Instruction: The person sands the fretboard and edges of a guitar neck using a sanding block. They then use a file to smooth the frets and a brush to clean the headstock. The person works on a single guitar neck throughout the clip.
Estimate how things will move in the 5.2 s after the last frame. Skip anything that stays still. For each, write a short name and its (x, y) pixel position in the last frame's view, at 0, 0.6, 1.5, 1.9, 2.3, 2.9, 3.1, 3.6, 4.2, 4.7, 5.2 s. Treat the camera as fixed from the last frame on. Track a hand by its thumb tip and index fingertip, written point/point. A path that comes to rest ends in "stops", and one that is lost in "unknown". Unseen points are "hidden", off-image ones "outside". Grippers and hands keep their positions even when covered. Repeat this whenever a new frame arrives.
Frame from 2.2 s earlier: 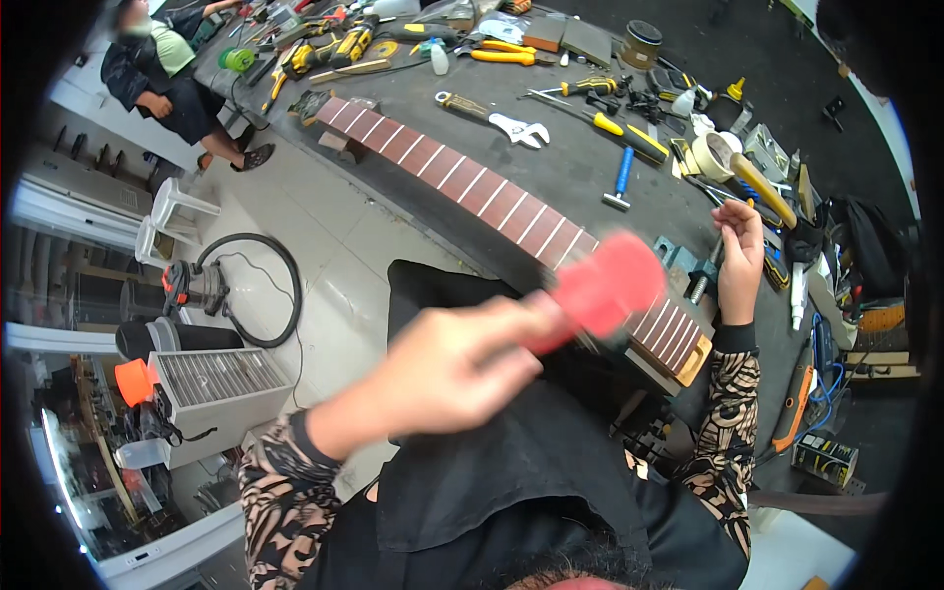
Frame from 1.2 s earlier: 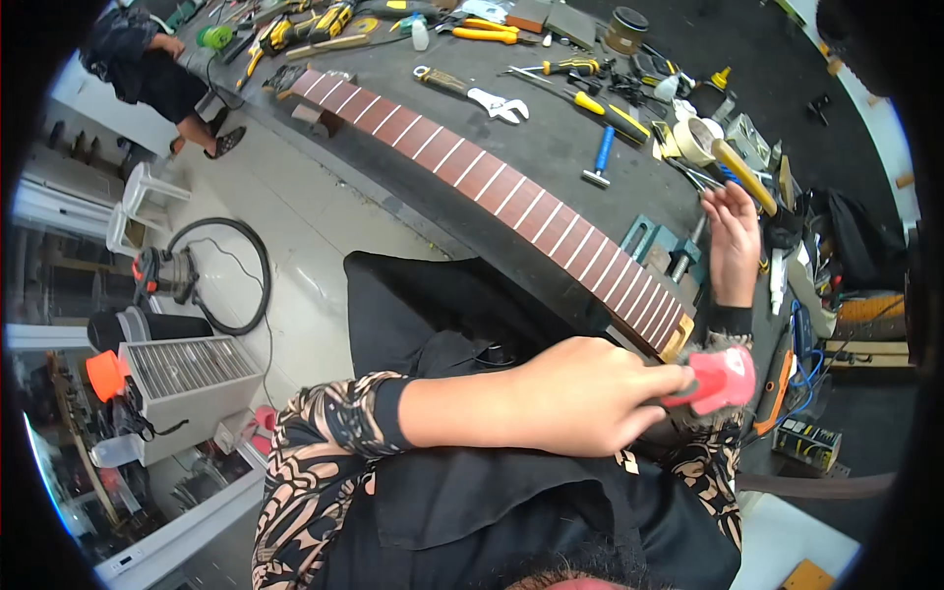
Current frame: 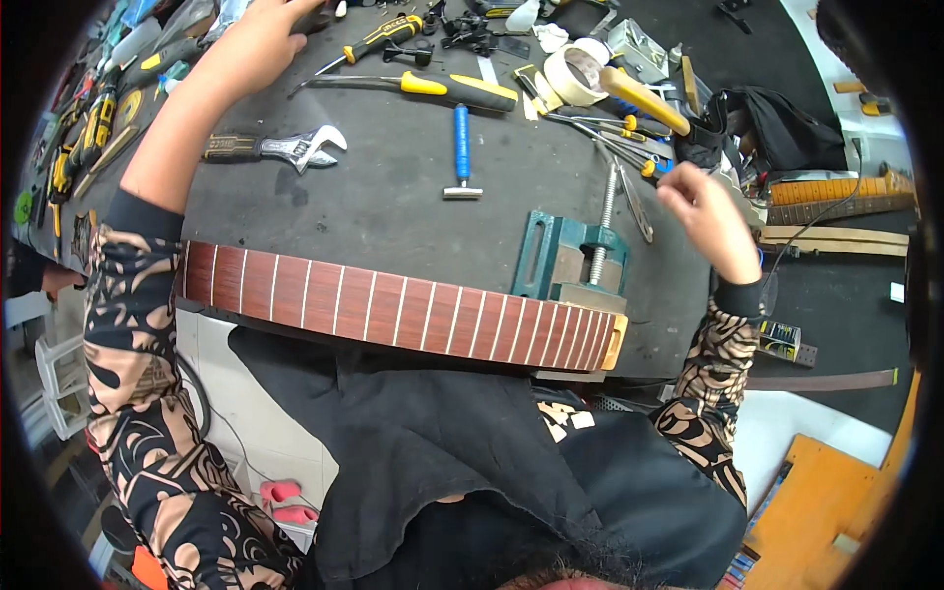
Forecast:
red-handled brush: (313, 18) (312, 40) stops
file with yellow and black handle: (420, 84) (420, 84) (485, 83) (330, 339) (329, 421) (370, 429) (378, 433) (381, 433) (382, 427) (384, 417) (387, 410)
left hand: (298, 36)/outside (197, 389)/(166, 371) (302, 359)/(313, 344) (354, 403)/(294, 324) (345, 466)/(303, 414) (375, 477)/(358, 424) (381, 479)/(365, 427) (384, 478)/(367, 424) (386, 476)/(368, 416) (388, 471)/(371, 409) (389, 472)/(373, 407)
right hand: (665, 193)/(670, 188) (635, 203)/(645, 193) (555, 138)/(558, 114) (418, 412)/(434, 395) (443, 347)/(427, 332) (458, 368)/(407, 338) stops

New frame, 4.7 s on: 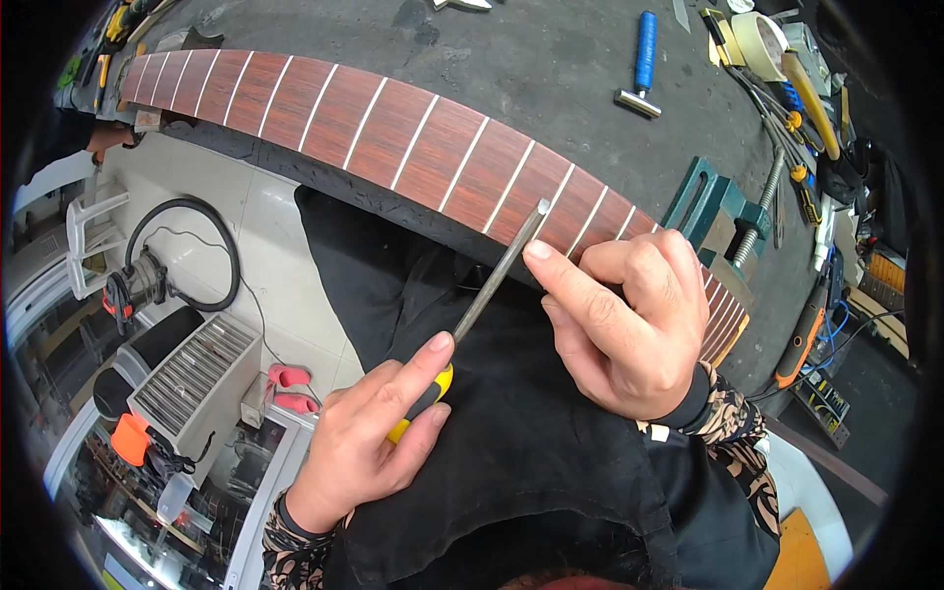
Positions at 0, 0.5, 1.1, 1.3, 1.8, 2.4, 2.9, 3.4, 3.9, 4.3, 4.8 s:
file with yellow and black handle: (454, 342) (461, 334) (472, 318) (466, 326) (459, 331) (492, 286) (362, 252) (810, 40) hidden hidden hidden
left hand: (439, 409)/(449, 333) (440, 411)/(450, 330) (450, 401)/(461, 311) (449, 402)/(461, 314) (438, 405)/(453, 322) (450, 383)/(465, 290) (377, 329)/(339, 219) (786, 194)/(782, 30) (679, 250)/(716, 231) (618, 211)/(655, 184) (480, 137)/(530, 97)
right hand: (573, 301)/(539, 251) (575, 300)/(542, 251) (576, 296)/(543, 250) (578, 296)/(545, 251) (578, 298)/(542, 246) (575, 300)/(544, 247) (579, 302)/(563, 193) (696, 271)/(707, 109) unknown

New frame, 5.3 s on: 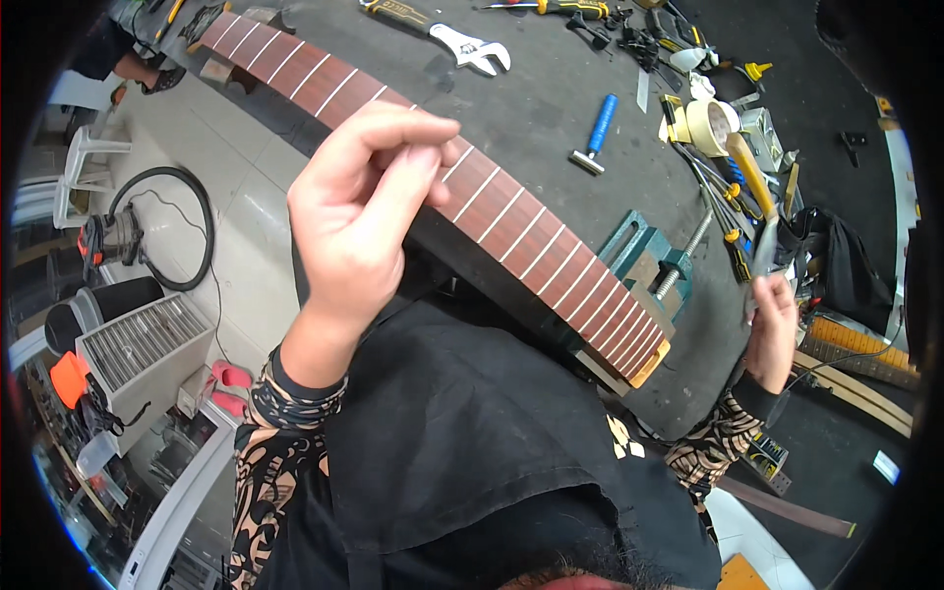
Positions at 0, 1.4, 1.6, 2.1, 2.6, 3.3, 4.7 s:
silver metal fret file: (764, 254) (478, 178) (495, 197) (500, 208) (493, 189) (503, 204) (501, 201)
left hand: (437, 153)/(461, 126) (462, 202)/(464, 181) (459, 220)/(468, 196) (484, 241)/(478, 224) (467, 217)/(468, 202) (479, 231)/(476, 215) (471, 224)/(471, 212)
right hand: (757, 274)/(758, 284) (513, 169)/(518, 147) (526, 169)/(514, 155) (533, 187)/(527, 176) (523, 171)/(514, 155) (535, 183)/(526, 169) (531, 178)/(517, 164)

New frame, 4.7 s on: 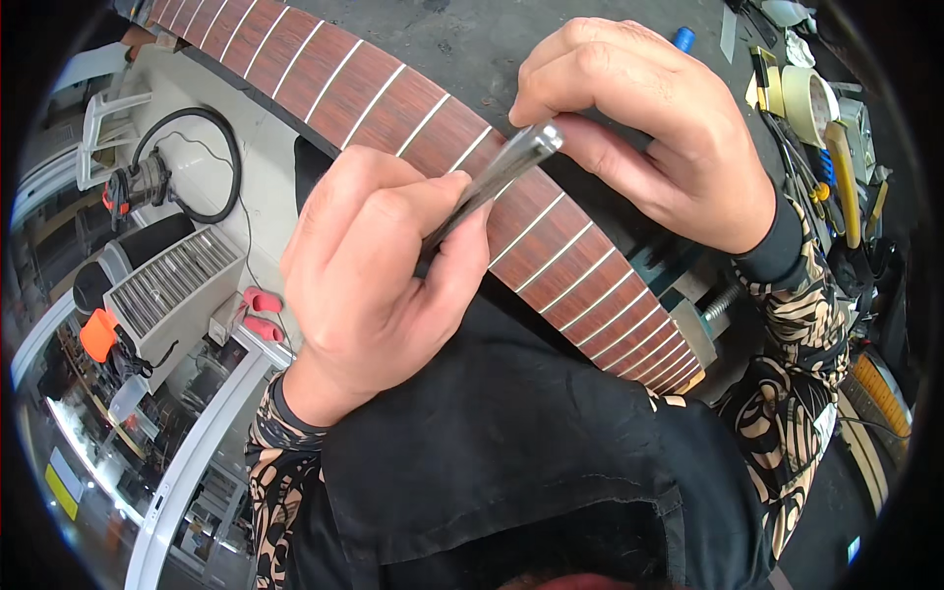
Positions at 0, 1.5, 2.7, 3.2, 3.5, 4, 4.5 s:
silver metal fret file: (490, 184) (494, 214) (458, 194) (503, 205) (482, 80) (801, 238) (822, 296)
left hand: (465, 197)/(455, 188) (473, 215)/(461, 218) (448, 208)/(435, 212) (499, 226)/(485, 213) (587, 132)/(634, 133) (640, 444)/(753, 467) (691, 315)/(765, 343)
right hand: (562, 133)/(535, 113) (565, 155)/(544, 140) (541, 153)/(534, 136) (605, 185)/(594, 131) (671, 240)/(687, 231) (739, 351)/(700, 263) (822, 319)/(812, 289)

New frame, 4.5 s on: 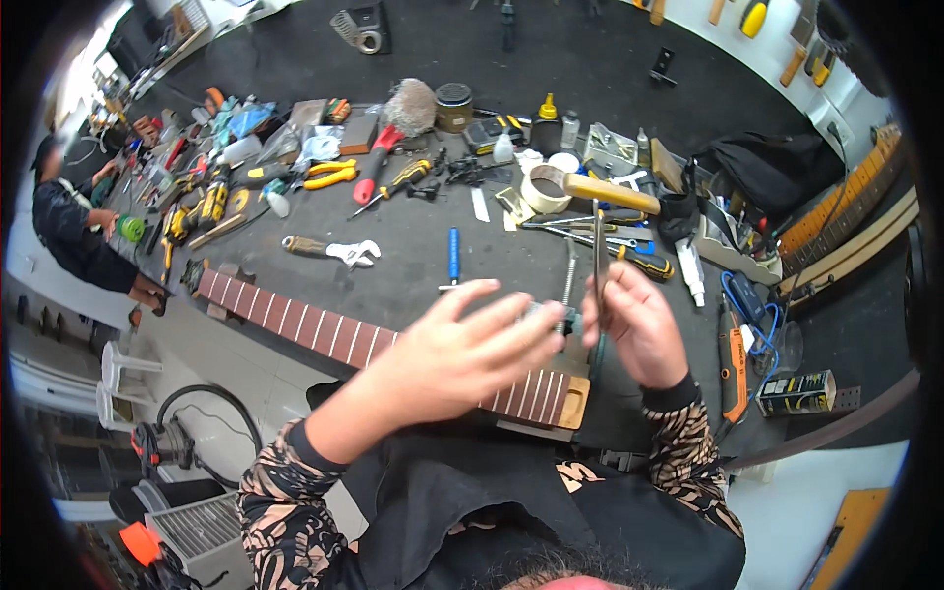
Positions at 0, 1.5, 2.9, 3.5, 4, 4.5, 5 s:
red-handled brush: (388, 140) (383, 383) (183, 289) (418, 194) (376, 140) (401, 164) (401, 164)
left hand: (498, 354)/(549, 329) (356, 450)/(356, 408) (176, 326)/(167, 312) (382, 253)/(375, 205) (377, 140)/(372, 106) (519, 427)/(545, 369) (522, 427)/(545, 368)
right hand: (614, 281)/(592, 278) (534, 242)/(530, 237) (471, 376)/(476, 352) (512, 401)/(521, 347) (558, 425)/(568, 370) (589, 290)/(587, 274) (592, 268)/(590, 251)

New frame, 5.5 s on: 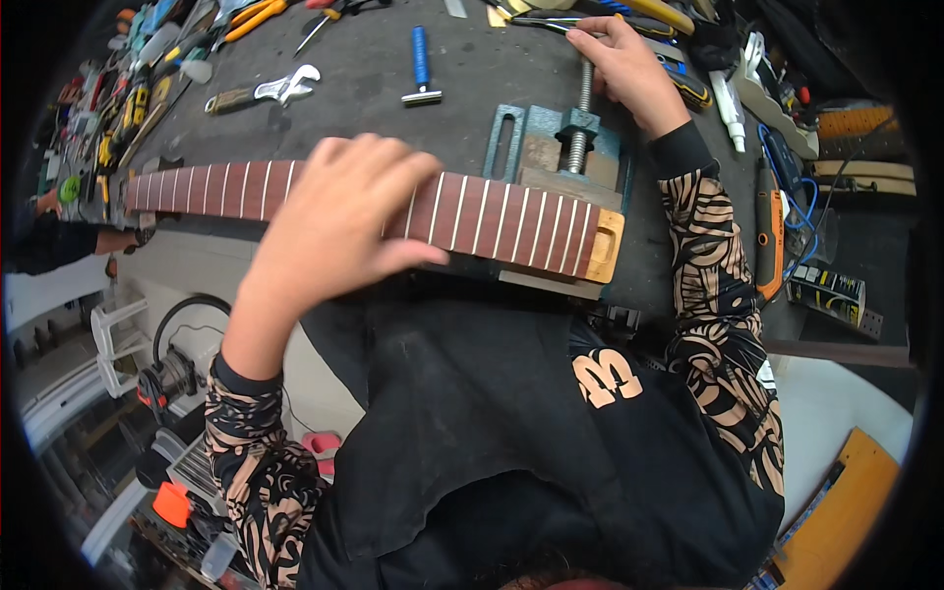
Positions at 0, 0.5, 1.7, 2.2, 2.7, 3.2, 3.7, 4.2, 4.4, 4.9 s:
wooden guitar neck: (354, 199) (354, 199) (292, 178) (291, 177) (319, 198) (260, 257) (218, 302) (226, 340) (222, 295) (252, 201)
teal bench vise: (561, 165) (561, 165) (561, 165) (561, 165) (561, 165) (561, 165) (545, 129) (512, 140) stops
left hand: (436, 263)/(424, 166) (233, 220)/(219, 206) (256, 163)/(247, 142) (255, 168)/(245, 145) (228, 196)/(219, 170) (85, 303)/(85, 250) (111, 406)/(116, 373) (141, 372)/(154, 346) (161, 308)/(179, 285) (187, 195)/(215, 184)
right hand: (563, 35)/(572, 29) (579, 36)/(581, 16) (579, 12)/(564, 26) (611, 13)/(583, 19) (553, 58)/(548, 66) (580, 263)/(571, 179) (582, 187)/(569, 136) (459, 245)/(389, 203) (426, 284)/(349, 218) (498, 249)/(468, 197)

